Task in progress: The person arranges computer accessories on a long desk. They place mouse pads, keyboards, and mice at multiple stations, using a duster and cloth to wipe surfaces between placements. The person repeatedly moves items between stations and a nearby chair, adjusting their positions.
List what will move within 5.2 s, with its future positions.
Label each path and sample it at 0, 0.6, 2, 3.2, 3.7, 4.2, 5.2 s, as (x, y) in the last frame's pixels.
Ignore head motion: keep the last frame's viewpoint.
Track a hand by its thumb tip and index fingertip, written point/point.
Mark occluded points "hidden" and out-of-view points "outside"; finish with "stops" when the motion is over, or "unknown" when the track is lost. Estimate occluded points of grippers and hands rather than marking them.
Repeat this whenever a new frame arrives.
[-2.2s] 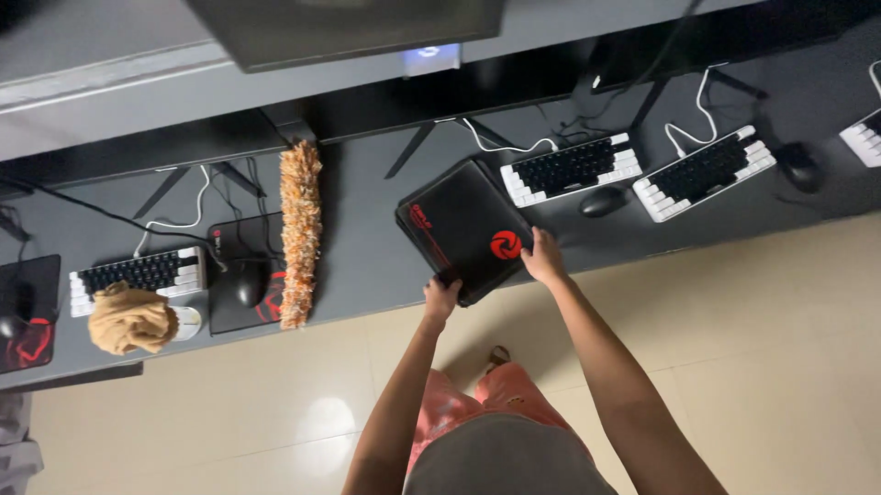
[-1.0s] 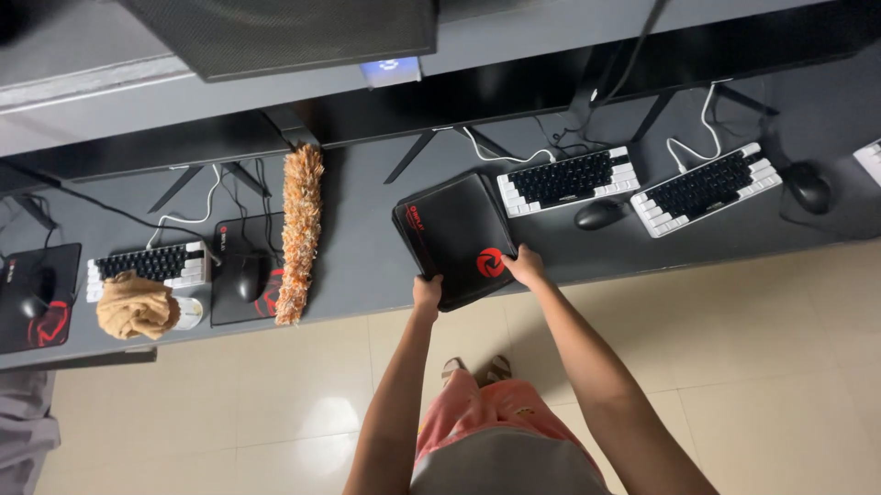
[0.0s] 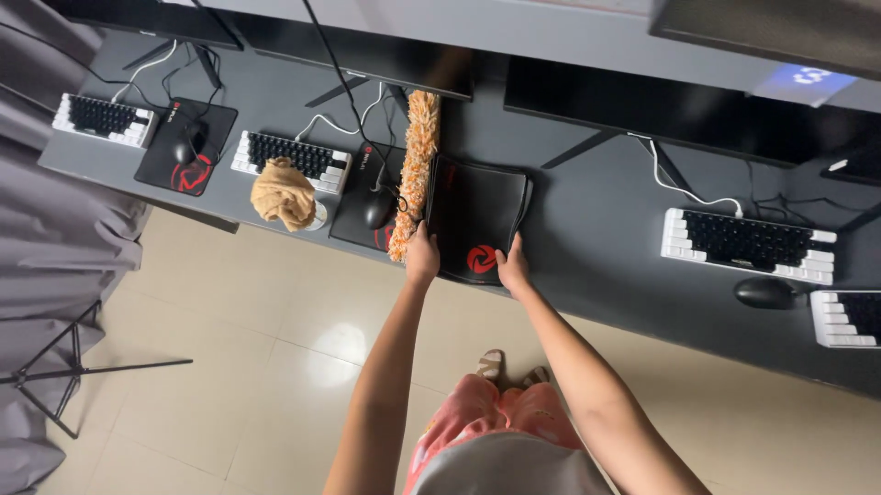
stack of black mouse pads: (476, 221) (470, 220) (412, 255) stops
black mouse pad with round red logo and stripe: hidden hidden (678, 325) (859, 360) stops
black and white keyboard: (747, 245) (747, 245) (747, 245) (709, 275) (654, 264) (575, 258) (551, 253)
left hand: (432, 233)/(422, 218) (426, 255)/(418, 237) (632, 310)/(649, 307) (595, 274)/(573, 257) (557, 262)/(535, 252) (496, 260)/(479, 248) (424, 261)/(415, 250)
right hand: (496, 251)/(518, 229) (500, 252)/(520, 232) (701, 338)/(676, 320) (692, 284)/(721, 260) (676, 268)/(693, 269) (611, 267)/(621, 268) (586, 262)/(623, 251)

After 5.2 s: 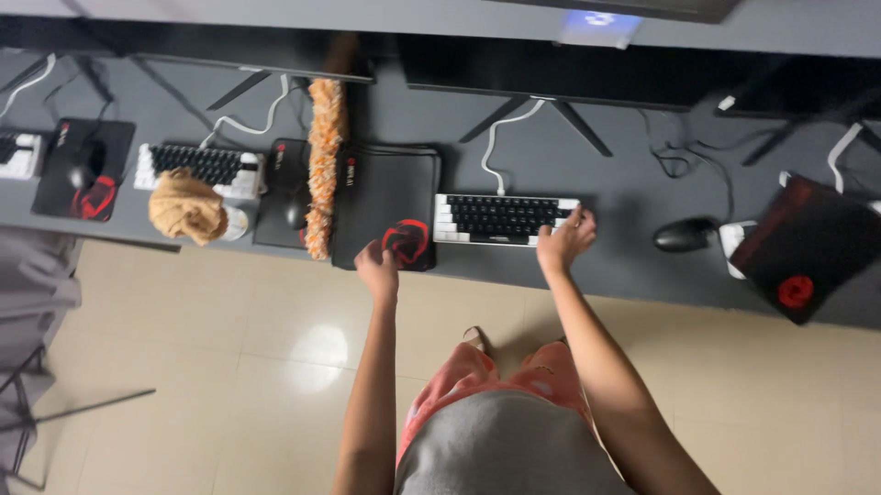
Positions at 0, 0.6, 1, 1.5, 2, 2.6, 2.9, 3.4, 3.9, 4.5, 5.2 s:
stack of black mouse pads: (387, 206) (405, 230) (426, 228) (407, 211) (347, 222) (314, 248) stops
black mouse pad with round red logo and stripe: (808, 247) (808, 247) (808, 247) (808, 247) (808, 247) (808, 247) (808, 247) (808, 247) (808, 247) (808, 247) (642, 248)
black and white keyboard: (507, 220) (529, 251) (529, 251) (529, 251) (529, 251) (499, 255) (477, 238) (468, 227) (454, 232) (409, 243) (409, 243)
left hand: (385, 249)/(374, 240) (379, 274)/(383, 283) (408, 257)/(375, 248) (388, 255)/(369, 237) (382, 265)/(345, 246) (448, 258)/(435, 243) (431, 242)/(412, 224) (434, 233)/(414, 213) (424, 242)/(403, 223) (475, 263)/(460, 236) (573, 266)/(564, 239)
right hand: (547, 226)/(580, 210) (435, 206)/(466, 180) (452, 215)/(470, 207) (435, 199)/(456, 183) (439, 218)/(444, 186) (558, 248)/(581, 247) (533, 235)/(559, 227) (529, 232)/(557, 220) (518, 231)/(542, 219) (504, 258)/(521, 235) (637, 289)/(661, 283)

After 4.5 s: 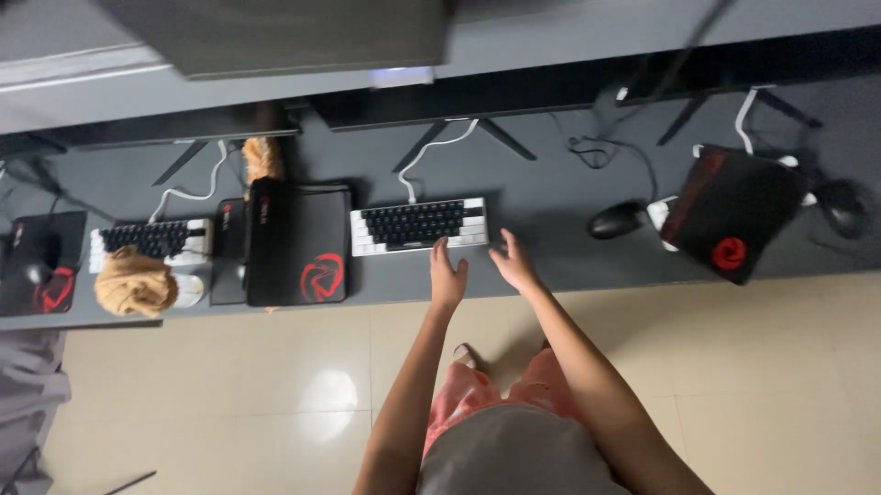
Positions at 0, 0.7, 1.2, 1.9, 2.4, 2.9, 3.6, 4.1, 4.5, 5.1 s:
black mouse pad with round red logo and stripe: (732, 212) (669, 222) (651, 220) (518, 235) (472, 230) (467, 227) (474, 228) (477, 222) (461, 220) (461, 220)
black wired mouse: (617, 220) (617, 220) (617, 220) (617, 220) (617, 220) (617, 220) (544, 224) (515, 222) (479, 239) (473, 229)
left hand: (462, 260)/(444, 236) (558, 250)/(545, 225) (552, 237)/(548, 231) (460, 261)/(456, 261) (441, 282)/(435, 271) (437, 282)/(432, 280) (443, 275)/(436, 269) (460, 273)/(460, 263) (474, 290)/(469, 270) (475, 276)/(469, 262)
right hand: (490, 251)/(503, 227) (623, 261)/(644, 252) (605, 256)/(626, 257) (527, 222)/(531, 217) (510, 230)/(521, 209) (519, 237)/(519, 203) (532, 249)/(541, 214) (509, 236)/(514, 229) (479, 264)/(476, 226) (475, 256)/(476, 213)

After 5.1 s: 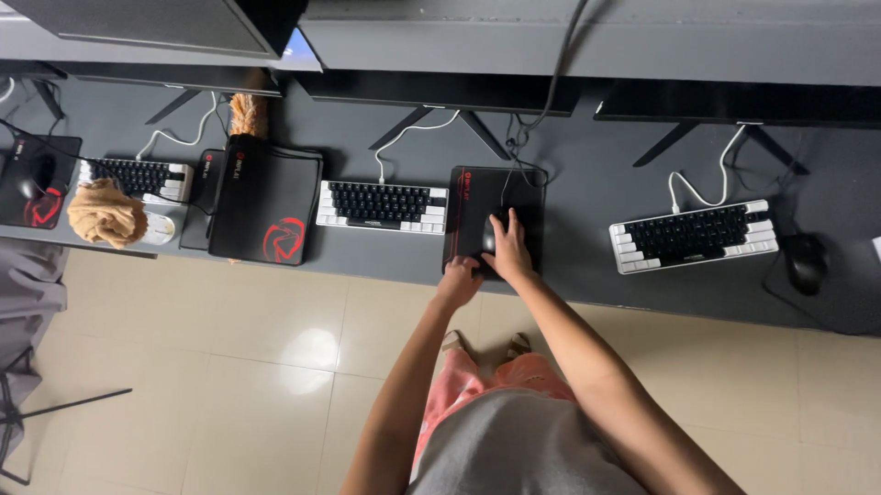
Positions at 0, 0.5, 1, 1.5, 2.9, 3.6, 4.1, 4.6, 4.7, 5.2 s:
stack of black mouse pads: (267, 202) (267, 202) (267, 202) (267, 202) (267, 202) (267, 202) (287, 226) (293, 231) (294, 234) (246, 227)
black wired mouse: (496, 231) (509, 224) (512, 212) (511, 210) (463, 212) (465, 273) stops
left hand: (481, 278)/(476, 263) (490, 229)/(487, 210) (499, 210)/(493, 188) (514, 202)/(509, 191) (445, 220)/(449, 212) (326, 274)/(324, 262) (294, 278)/(262, 262) (292, 277)/(271, 264) (295, 276)/(280, 268) (314, 281)/(323, 278)
right hand: (484, 258)/(491, 215) (495, 241)/(521, 213) (498, 245)/(521, 210) (493, 246)/(513, 210) (463, 236)/(473, 192) (355, 278)/(344, 254) (346, 258)/(361, 235) (354, 256)/(361, 253) (348, 255)/(351, 252) (404, 253)/(407, 254)

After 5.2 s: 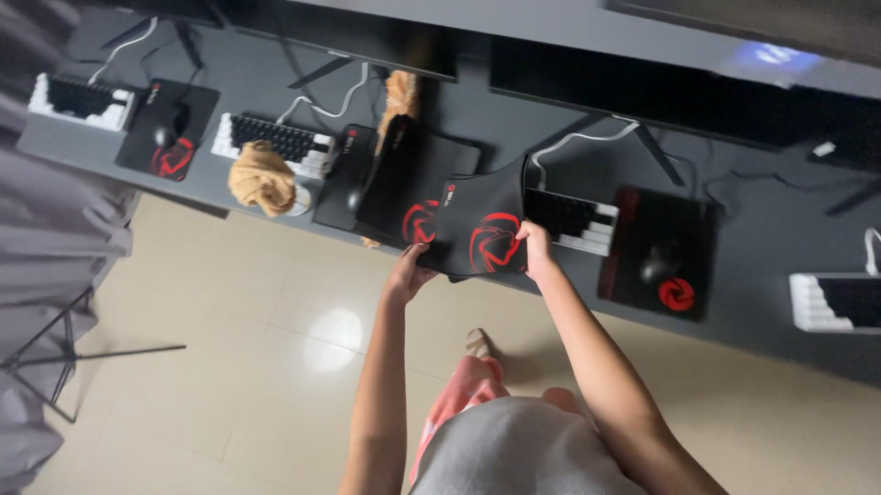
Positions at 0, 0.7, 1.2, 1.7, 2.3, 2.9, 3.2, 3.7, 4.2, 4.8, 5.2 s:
black wired mouse: outside outside outside outside outside outside outside (738, 187) (772, 179) (810, 191) (810, 191)
black mouse pad with large red swirl: (479, 223) (640, 301) (760, 383) (838, 404) (841, 281) outside (803, 202) (776, 204) (745, 198) (824, 188) (824, 188)
left hand: (423, 243)/(430, 242) (575, 271)/(576, 260) (721, 338)/(706, 333) (811, 370)/(793, 362) (723, 235)/(716, 221) (722, 216)/(719, 216) (675, 199)/(667, 185) (696, 229)/(697, 182) (716, 211)/(706, 174) (730, 270)/(730, 263) (678, 235)/(682, 247)
right hand: (519, 231)/(522, 233) (670, 309)/(665, 303) (759, 382)/(751, 382) (820, 415)/(822, 427) (839, 313)/(847, 324) outside (811, 211)/(838, 184) (770, 206)/(783, 187) (742, 208)/(753, 194) (715, 246)/(715, 246) (662, 276)/(644, 282)

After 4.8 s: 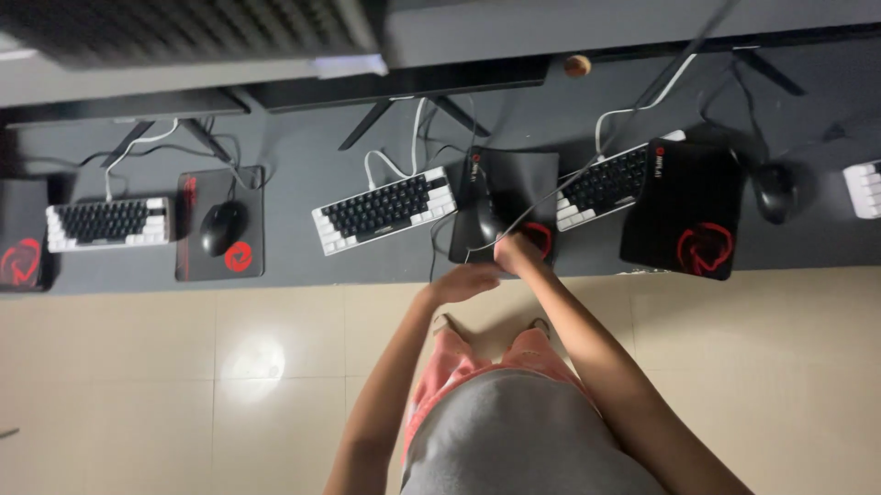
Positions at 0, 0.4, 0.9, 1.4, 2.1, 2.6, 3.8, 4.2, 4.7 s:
black and white keyboard: (384, 210) (384, 210) (390, 208) (400, 205) (344, 198) (336, 204) stops
black wired mouse: (482, 221) (482, 221) (482, 221) (482, 221) (482, 221) (440, 210) (448, 210) (448, 210) (454, 201)
black mouse pad with large red swirl: (505, 209) (505, 209) (505, 209) (505, 209) (505, 209) (505, 209) (435, 195) stops
left hand: (496, 285)/(501, 273) (429, 269)/(442, 277) (378, 233)/(369, 225) (374, 237)/(361, 231) (329, 224)/(295, 218) (421, 239)/(426, 237) (413, 237)/(406, 237) (415, 241)/(410, 239) (421, 250)/(427, 239)
right hand: (499, 252)/(501, 251) (438, 307)/(434, 313) (437, 191)/(460, 168) (469, 199)/(483, 189) (408, 211)/(423, 202) (438, 228)/(451, 201) (493, 221)/(496, 202) (492, 227)/(505, 202) (454, 223)/(440, 199)

